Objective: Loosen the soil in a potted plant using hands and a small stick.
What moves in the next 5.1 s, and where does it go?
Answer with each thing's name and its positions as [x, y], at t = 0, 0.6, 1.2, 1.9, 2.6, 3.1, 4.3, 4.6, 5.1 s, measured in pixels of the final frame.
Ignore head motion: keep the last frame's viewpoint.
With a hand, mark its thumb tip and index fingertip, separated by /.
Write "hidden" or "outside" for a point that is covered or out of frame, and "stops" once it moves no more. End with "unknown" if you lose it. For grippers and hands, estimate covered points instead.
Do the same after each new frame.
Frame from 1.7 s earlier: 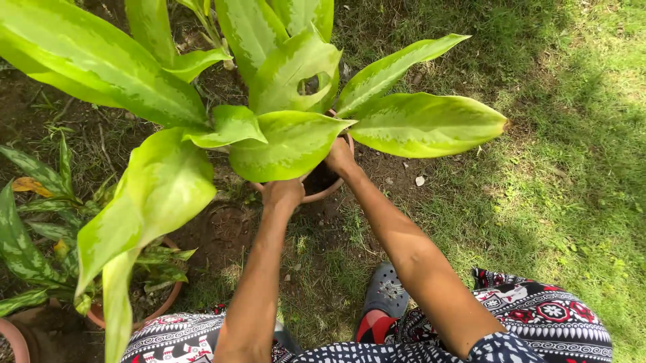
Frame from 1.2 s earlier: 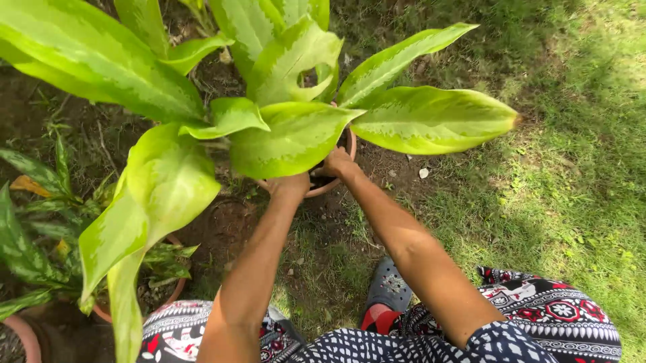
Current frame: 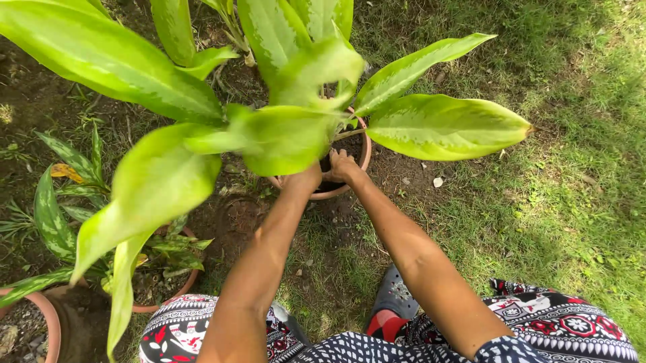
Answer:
small flat wooden stick: [326, 175] [319, 174] [320, 202] [299, 190] [330, 195] [330, 179] [334, 187] [322, 179] [314, 182]
left hand: [311, 164]/[305, 152] [307, 185]/[308, 185] [310, 181]/[303, 175] [286, 202]/[284, 202] [323, 205]/[321, 206] [319, 192]/[315, 194] [331, 195]/[326, 190] [317, 181]/[311, 171] [325, 155]/[323, 141]
right hand: [325, 182]/[334, 155] [336, 154]/[332, 134] [315, 196]/[327, 168] [328, 172]/[326, 165] [329, 175]/[329, 162] [342, 125]/[342, 120] [334, 158]/[330, 138] [338, 137]/[338, 129] [327, 179]/[335, 148]

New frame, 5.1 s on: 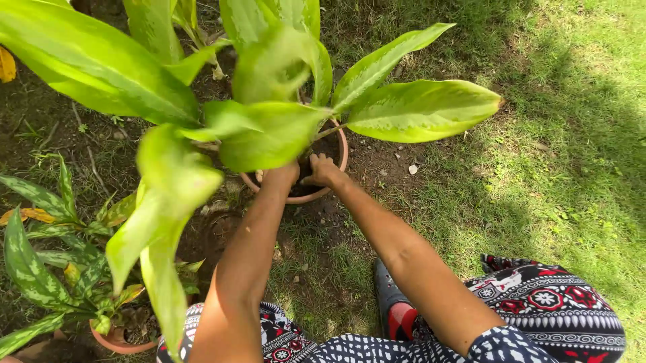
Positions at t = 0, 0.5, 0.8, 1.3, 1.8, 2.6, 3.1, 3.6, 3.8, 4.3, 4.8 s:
small flat wooden stick: [290, 183] [282, 188] [283, 195] [293, 195] [297, 195] [306, 194] [305, 195] [306, 178] [307, 176] [306, 179] [305, 183]
left hand: [297, 155]/[293, 141] [277, 193]/[277, 189] [271, 208]/[270, 208] [291, 174]/[287, 162] [289, 210]/[288, 204] [293, 184]/[292, 162] [304, 203]/[302, 199] [294, 191]/[291, 181] [308, 184]/[304, 168] [313, 191]/[312, 192] [304, 204]/[297, 194]
right hand: [303, 179]/[307, 147] [300, 189]/[304, 162] [305, 175]/[305, 166] [314, 168]/[314, 159] [301, 186]/[308, 163] [303, 180]/[302, 155] [300, 176]/[304, 150] [309, 147]/[308, 136] [310, 149]/[310, 130] [283, 154]/[280, 116] [315, 148]/[309, 140]

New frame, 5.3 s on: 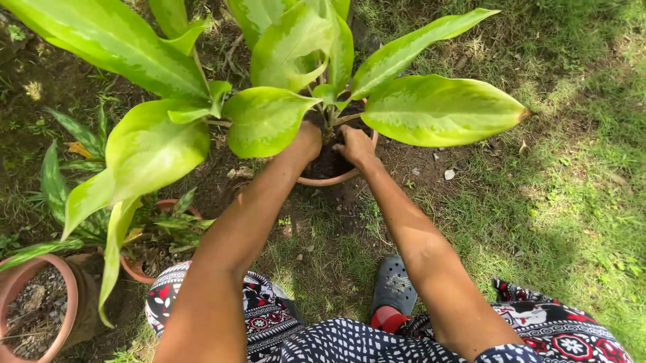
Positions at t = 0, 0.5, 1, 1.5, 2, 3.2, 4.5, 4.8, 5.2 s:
small flat wooden stick: [318, 167] [300, 168] [290, 169] [280, 170] [269, 171] [265, 167] [308, 196] [307, 193] [307, 170]
left hand: [309, 139]/[308, 137] [281, 183]/[282, 178] [288, 172]/[276, 168] [278, 167]/[277, 170] [250, 182]/[249, 177] [281, 189]/[277, 186] [298, 195]/[296, 187] [308, 202]/[299, 203] [298, 193]/[298, 184]
right hand: [336, 148]/[341, 135] [328, 171]/[337, 140] [331, 156]/[328, 148] [304, 173]/[308, 154] [316, 165]/[308, 154] [310, 191]/[307, 168] [322, 157]/[333, 153] [318, 179]/[331, 145] [326, 133]/[331, 119]

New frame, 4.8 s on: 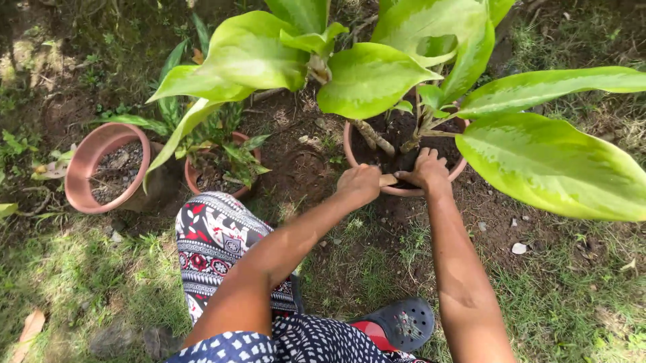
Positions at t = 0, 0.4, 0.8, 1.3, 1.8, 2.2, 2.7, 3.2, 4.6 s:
small flat wooden stick: [387, 180] [400, 158] [390, 176] [395, 178] [400, 180] [413, 151] [425, 150] [413, 171] [414, 183]
left hand: [384, 189]/[374, 186] [382, 174]/[385, 168] [385, 167]/[382, 160] [396, 189]/[396, 188] [386, 195]/[385, 187] [399, 172]/[397, 175] [419, 165]/[417, 165] [403, 185]/[399, 182] [401, 199]/[410, 190]
right hand: [399, 176]/[428, 152] [429, 139]/[440, 129] [415, 153]/[420, 142] [403, 171]/[432, 136] [419, 156]/[426, 139] [422, 157]/[441, 133] [426, 168]/[440, 138] [414, 184]/[430, 157] [420, 156]/[431, 156]

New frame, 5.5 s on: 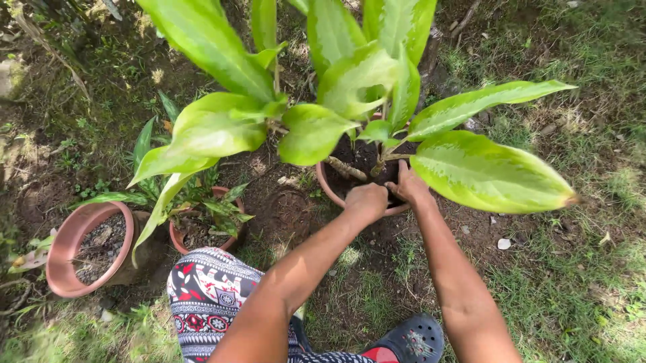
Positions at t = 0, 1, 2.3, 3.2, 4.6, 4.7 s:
small flat wooden stick: hidden [390, 173] [371, 218] [382, 209] [361, 208] [366, 197]
left hand: [377, 203]/[374, 202] [384, 191]/[381, 192] [355, 207]/[356, 203] [377, 221]/[382, 200] [346, 223]/[348, 217] [351, 213]/[353, 214]
right hand: [393, 174]/[411, 149] [402, 152]/[414, 141] [395, 191]/[391, 183] [388, 184]/[399, 165] [396, 182]/[399, 167] [400, 168]/[404, 149]

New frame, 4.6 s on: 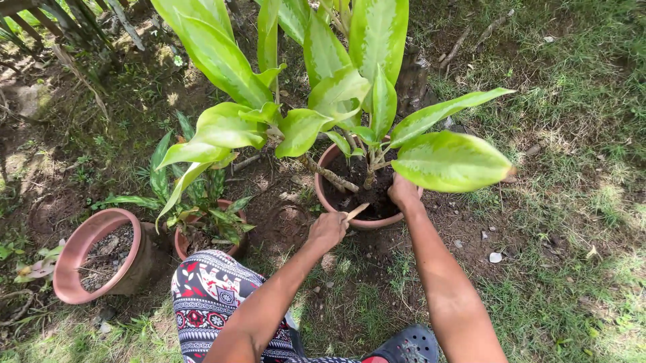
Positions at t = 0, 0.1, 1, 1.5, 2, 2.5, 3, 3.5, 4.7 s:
small flat wooden stick: [356, 211] [360, 200] [383, 211] [380, 200] [401, 198] [395, 200] [361, 213] [370, 219] [364, 213]
left hand: [342, 224]/[344, 219] [347, 214]/[349, 215] [372, 223]/[369, 222] [368, 219]/[369, 208] [401, 211]/[397, 211] [398, 198]/[391, 197] [359, 202]/[358, 198] [359, 230]/[366, 228] [353, 207]/[354, 206]
right hand: [391, 193]/[393, 179] [395, 180]/[398, 163] [378, 191]/[401, 173] [407, 182]/[408, 175] [395, 175]/[411, 149] [397, 178]/[405, 171] [389, 190]/[402, 186] [380, 199]/[401, 184] [371, 213]/[396, 183]

